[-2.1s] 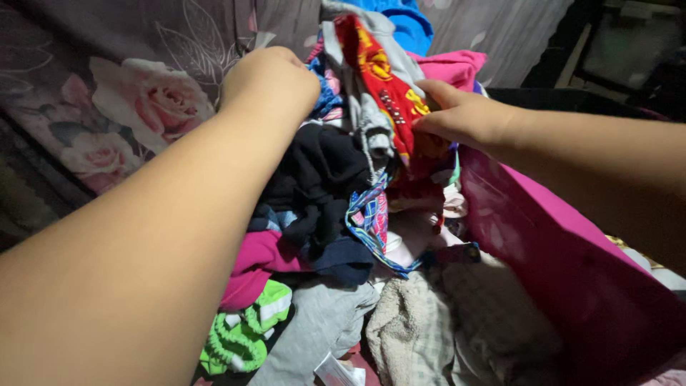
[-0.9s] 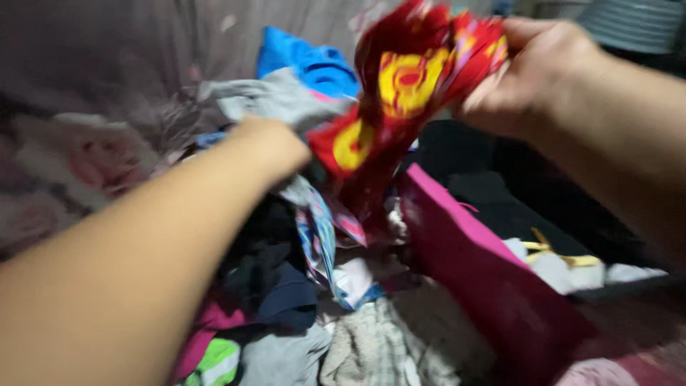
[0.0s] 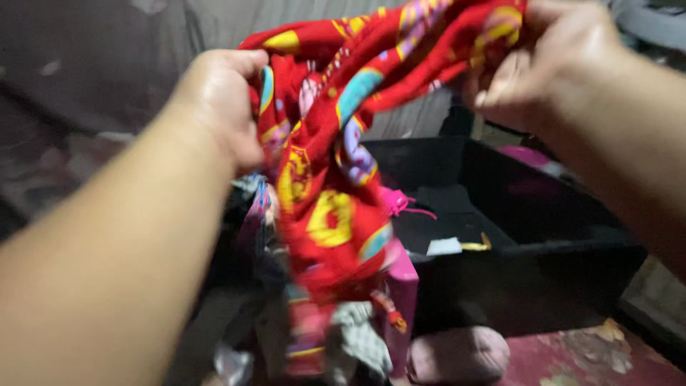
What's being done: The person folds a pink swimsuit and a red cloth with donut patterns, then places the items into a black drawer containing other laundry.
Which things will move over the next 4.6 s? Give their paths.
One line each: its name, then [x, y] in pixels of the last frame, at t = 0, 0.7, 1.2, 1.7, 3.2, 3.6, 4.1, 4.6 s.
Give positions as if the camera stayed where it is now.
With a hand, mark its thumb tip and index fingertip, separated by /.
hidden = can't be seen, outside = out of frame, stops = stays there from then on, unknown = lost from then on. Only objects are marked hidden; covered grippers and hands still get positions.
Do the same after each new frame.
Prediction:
red donut-patterned cloth: [332, 150] [289, 269] [285, 317] [166, 254] [204, 328] [181, 351] outside [255, 303]
left hand: [282, 65]/[308, 83] [109, 161]/[177, 166] [192, 148]/[228, 156] outside/[3, 24] [79, 150]/[128, 167] [24, 278]/[81, 264] [114, 332]/[126, 328] [84, 259]/[88, 249]
right hand: outside/[483, 4] [377, 100]/[351, 112] [210, 130]/[176, 159] [313, 339]/[302, 330] [272, 291]/[268, 283] [238, 216]/[216, 228] [277, 364]/[295, 355] [216, 187]/[227, 184]

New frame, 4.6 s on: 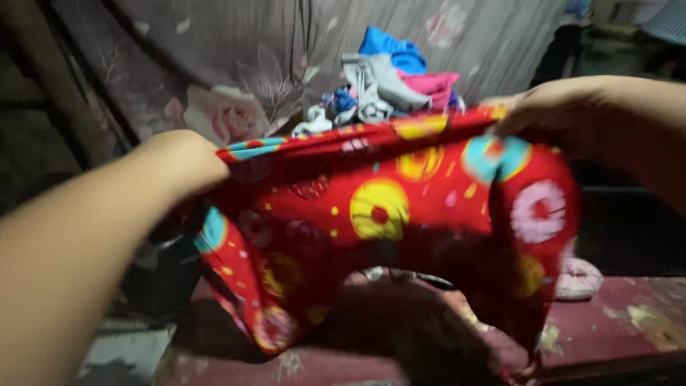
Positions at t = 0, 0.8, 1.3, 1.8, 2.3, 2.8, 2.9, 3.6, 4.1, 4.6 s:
red donut-patterned cloth: [381, 214] [367, 295] [361, 347] [394, 349] [405, 345] [407, 321] [411, 323] [352, 230] [349, 266] [350, 286]
left hand: [224, 182]/[219, 176] [254, 358]/[283, 341] [305, 293]/[298, 290] [370, 288]/[358, 267] [356, 274]/[356, 262] [372, 243]/[362, 238] [383, 228]/[375, 222] [236, 210]/[237, 213] [282, 215]/[254, 181] outside/[335, 319]
right hand: [390, 113]/[389, 113] [489, 326]/[466, 299] [451, 279]/[449, 280] [411, 279]/[402, 252] [422, 272]/[406, 244] [416, 241]/[399, 214] [410, 252]/[388, 233] [449, 146]/[442, 153] [428, 198]/[441, 159] [435, 333]/[425, 298]

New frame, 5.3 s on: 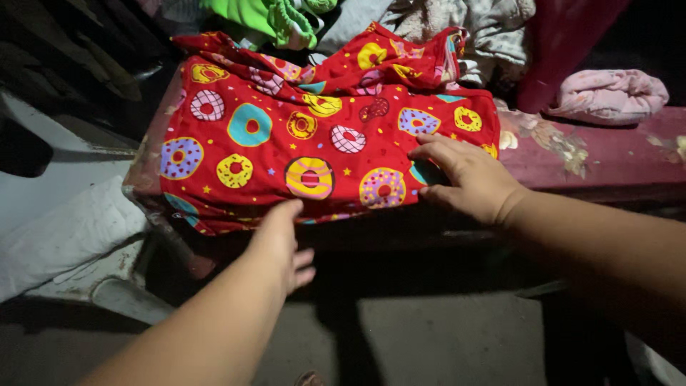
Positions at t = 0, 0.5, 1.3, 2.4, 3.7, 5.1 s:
red donut-patterned cloth: [327, 134] [339, 124] [310, 99] [311, 134] [307, 102] [326, 84]
left hand: [298, 207]/[291, 219] [298, 162]/[300, 156] [116, 111]/[119, 101] [239, 64]/[253, 50] [217, 84]/[220, 67] [229, 90]/[193, 58]
right hand: [425, 195]/[416, 156] [407, 197]/[412, 151] [493, 103]/[479, 110] [428, 67]/[424, 56] [405, 90]/[401, 75] [443, 120]/[455, 89]

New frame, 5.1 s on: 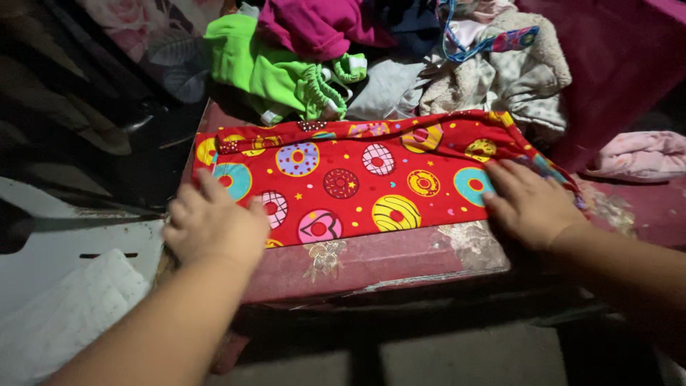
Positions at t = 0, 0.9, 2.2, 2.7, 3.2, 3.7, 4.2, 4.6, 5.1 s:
red donut-patterned cloth: [359, 177] [358, 180] [394, 152] outside outside outside outside outside outside
left hand: [254, 200]/[208, 167] [378, 185]/[382, 166] [472, 24]/[498, 55] outside outside outside outside outside outside
right hand: [486, 200]/[491, 164] [464, 208]/[458, 175] [491, 134]/[444, 155] outside outside outside outside outside outside

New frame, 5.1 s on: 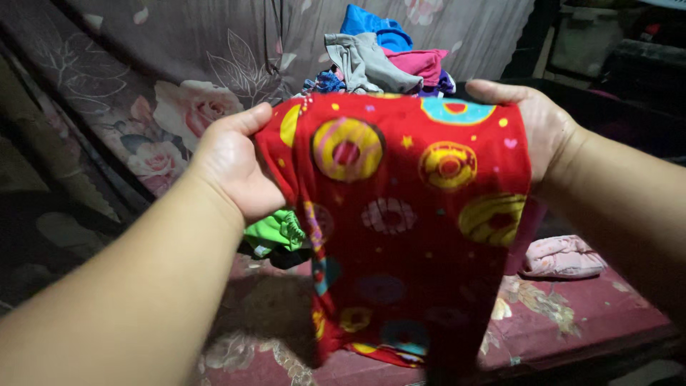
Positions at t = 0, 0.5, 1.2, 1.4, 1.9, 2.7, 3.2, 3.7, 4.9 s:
red donut-patterned cloth: [402, 220] [372, 245] [406, 213] [385, 216] [369, 232] [405, 209] [420, 196] [334, 282] [330, 338]
left hand: [272, 102]/[319, 103] [348, 118]/[366, 128] [363, 114]/[368, 111] [348, 119]/[352, 117] [364, 129]/[373, 119] [314, 135]/[316, 140] [271, 182]/[276, 174] [197, 162]/[191, 146] outside
right hand: [468, 88]/[424, 120] [425, 136]/[404, 167] [385, 120]/[384, 137] [394, 126]/[396, 144] [403, 101]/[394, 113] [469, 44]/[473, 58] outside/[585, 45] [503, 141]/[480, 162] outside

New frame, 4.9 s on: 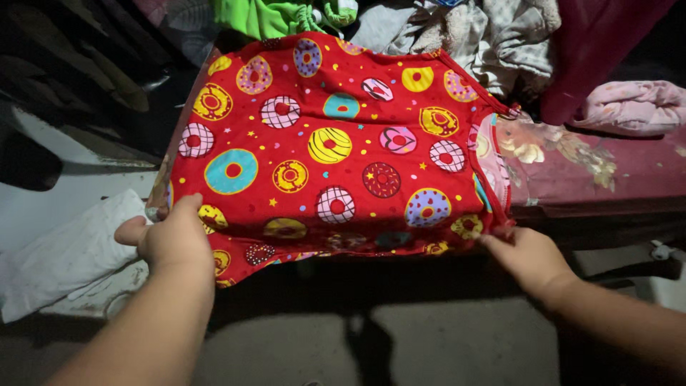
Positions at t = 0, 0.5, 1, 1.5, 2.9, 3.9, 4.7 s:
red donut-patterned cloth: [334, 155] [331, 167] [341, 168] [368, 157] [344, 106] [351, 110] [351, 126]
left hand: [197, 200]/[143, 216] [224, 225]/[230, 221] [215, 231]/[222, 225] [193, 190]/[198, 173] [253, 58]/[249, 61] [223, 80]/[234, 82] [259, 72]/[252, 53]
right hand: [480, 237]/[491, 237] [466, 229]/[460, 240] [483, 210]/[471, 218] [559, 165]/[532, 166] [466, 57]/[462, 73] [527, 119]/[522, 122] [461, 89]/[470, 72]

